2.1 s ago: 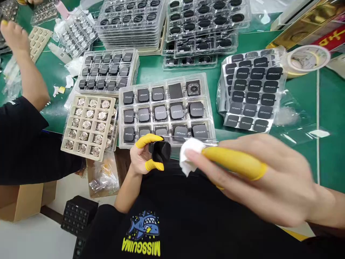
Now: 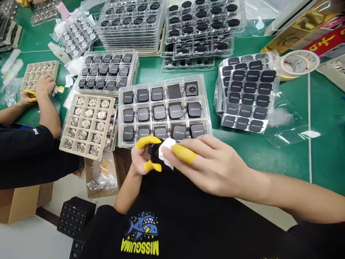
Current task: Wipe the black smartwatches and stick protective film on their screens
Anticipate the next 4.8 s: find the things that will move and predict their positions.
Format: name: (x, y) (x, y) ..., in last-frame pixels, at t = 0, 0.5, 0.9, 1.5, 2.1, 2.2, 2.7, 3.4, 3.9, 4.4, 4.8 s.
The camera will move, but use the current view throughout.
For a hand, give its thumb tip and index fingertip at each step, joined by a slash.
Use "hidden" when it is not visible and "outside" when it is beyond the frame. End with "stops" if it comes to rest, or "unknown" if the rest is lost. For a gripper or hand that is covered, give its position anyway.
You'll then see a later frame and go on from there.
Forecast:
black smartwatch: (156, 153) (154, 150) (153, 153) (156, 153) (159, 154) (159, 154) (155, 154) (162, 155) (150, 150) (168, 154) (165, 154)
white wiping cloth: (167, 151) (174, 159) (159, 156) (167, 149) (183, 149) (174, 148) (190, 172) (240, 145) (240, 145) (192, 156) (158, 143)
clear plastic backing sheet: hidden hidden hidden hidden hidden hidden (178, 153) (190, 152) (181, 153) (184, 153) (186, 154)
left hand: (161, 175)/(157, 142) (154, 170)/(151, 141) (163, 174)/(158, 142) (161, 173)/(158, 141) (157, 173)/(156, 143) (159, 174)/(157, 143) (156, 174)/(154, 143) (158, 174)/(159, 144) (150, 168)/(149, 141) (168, 177)/(166, 142) (167, 174)/(165, 142)
right hand: (176, 156)/(166, 155) (186, 162)/(172, 161) (166, 162)/(163, 162) (179, 153)/(166, 150) (194, 155)/(180, 150) (187, 150)/(173, 148) (200, 168)/(188, 168) (257, 141)/(252, 132) (234, 150)/(240, 152) (209, 159)/(202, 163) (172, 147)/(166, 151)

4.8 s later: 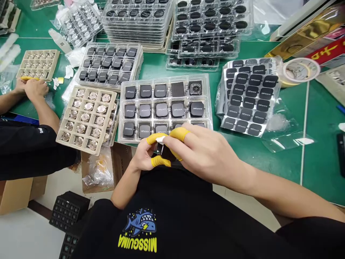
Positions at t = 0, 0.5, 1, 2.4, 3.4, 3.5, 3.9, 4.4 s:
black smartwatch: (166, 151) (161, 148) (174, 155) (177, 157) (180, 159) (180, 159) (177, 158) (173, 153)
white wiping cloth: (161, 140) (257, 141) hidden (251, 145) stops
black protective film sticker: hidden hidden hidden (181, 137) (185, 141) (185, 141) (234, 103) (184, 149)
clear plastic backing sheet: (188, 152) (191, 152) (198, 154) (194, 155) (197, 155) (197, 155) hidden hidden
left hand: (167, 171)/(166, 140) (157, 168)/(160, 139) (171, 175)/(172, 143) (178, 177)/(176, 146) (183, 180)/(181, 149) (183, 180)/(181, 149) (180, 179)/(179, 149) (173, 172)/(173, 142)
right hand: (175, 144)/(167, 148) (258, 142)/(260, 143) (215, 154)/(209, 136) (187, 138)/(183, 132) (192, 136)/(186, 139) (191, 134)/(186, 139) (248, 102)/(253, 110) (188, 146)/(193, 150)

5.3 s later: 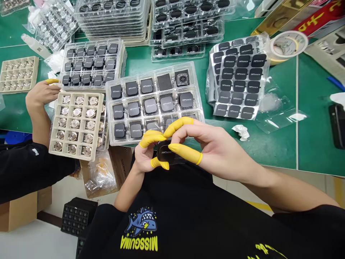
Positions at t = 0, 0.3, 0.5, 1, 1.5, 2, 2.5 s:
right hand: (169, 146)/(174, 152) (169, 146)/(175, 152) (170, 146)/(175, 152) (170, 147)/(175, 153) (168, 146)/(173, 151) (159, 160)/(164, 148) (159, 147)/(164, 148)

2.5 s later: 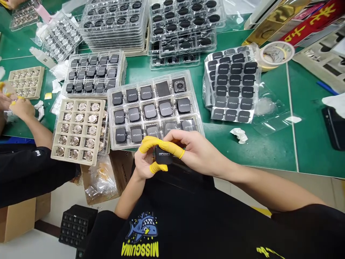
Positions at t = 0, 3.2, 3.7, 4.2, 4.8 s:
black smartwatch: (163, 154) (160, 86) stops
black protective film sticker: (164, 154) (160, 86) stops
sheet of black protective films: (234, 91) (234, 91) (234, 91) (230, 80) (240, 73)
right hand: (159, 150)/(164, 151) (216, 119)/(218, 100) (213, 116)/(213, 101) (231, 97)/(218, 98) (251, 86)/(239, 94)

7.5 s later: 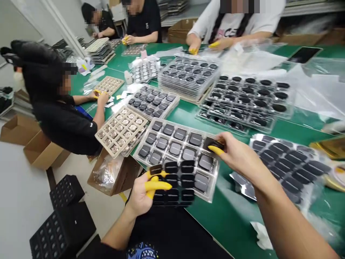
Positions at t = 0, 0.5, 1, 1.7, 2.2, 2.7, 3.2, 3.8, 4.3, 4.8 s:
black smartwatch: (213, 145) (175, 194) (160, 180) (167, 182) (168, 185) (175, 187) (182, 176) (185, 179) (180, 177) (179, 175)
white wiping cloth: (262, 235) (262, 235) (262, 235) (262, 235) (262, 235) (262, 235) (258, 218) (183, 185) (184, 170) (199, 176)
sheet of black protective films: (172, 183) (190, 175) (175, 166) (181, 172) (185, 188) (188, 186) (192, 169) (200, 176) (190, 172) (193, 181)
left hand: (158, 183)/(169, 187) (176, 210)/(179, 180) (159, 194)/(165, 174) (167, 197)/(174, 176) (164, 196)/(173, 178) (171, 194)/(171, 174) (181, 185)/(180, 166) (181, 197)/(191, 177) (175, 192)/(186, 172) (174, 191)/(183, 168)
right hand: (207, 143)/(215, 141) (171, 199)/(176, 185) (164, 179)/(165, 176) (168, 177)/(172, 182) (283, 231)/(297, 245) (332, 216)/outside (262, 224)/(262, 221) (190, 191)/(181, 187) (191, 177)/(182, 173) (208, 183)/(199, 177)

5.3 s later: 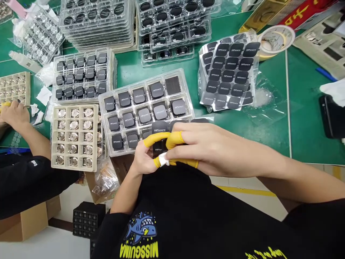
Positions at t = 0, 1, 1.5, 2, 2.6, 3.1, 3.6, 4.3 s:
black smartwatch: (161, 150) (155, 144) (160, 148) (159, 148) (159, 151) (151, 152) (155, 153) (152, 150)
white wiping cloth: (163, 159) (177, 154) (160, 145) (193, 139) (160, 148) (165, 163) (169, 153) (167, 158)
sheet of black protective films: (175, 128) (169, 134) (169, 128) (174, 132) (169, 128) (164, 133) (170, 130) (165, 132)
left hand: (176, 170)/(171, 137) (160, 164)/(155, 133) (169, 170)/(165, 134) (161, 170)/(157, 135) (164, 172)/(160, 136) (152, 174)/(150, 138) (161, 175)/(156, 138) (157, 172)/(152, 137)
right hand: (173, 151)/(166, 160) (193, 151)/(183, 159) (173, 143)/(162, 146) (204, 135)/(190, 138) (174, 149)/(160, 150) (180, 166)/(171, 169) (173, 160)/(160, 156) (180, 159)/(165, 159)

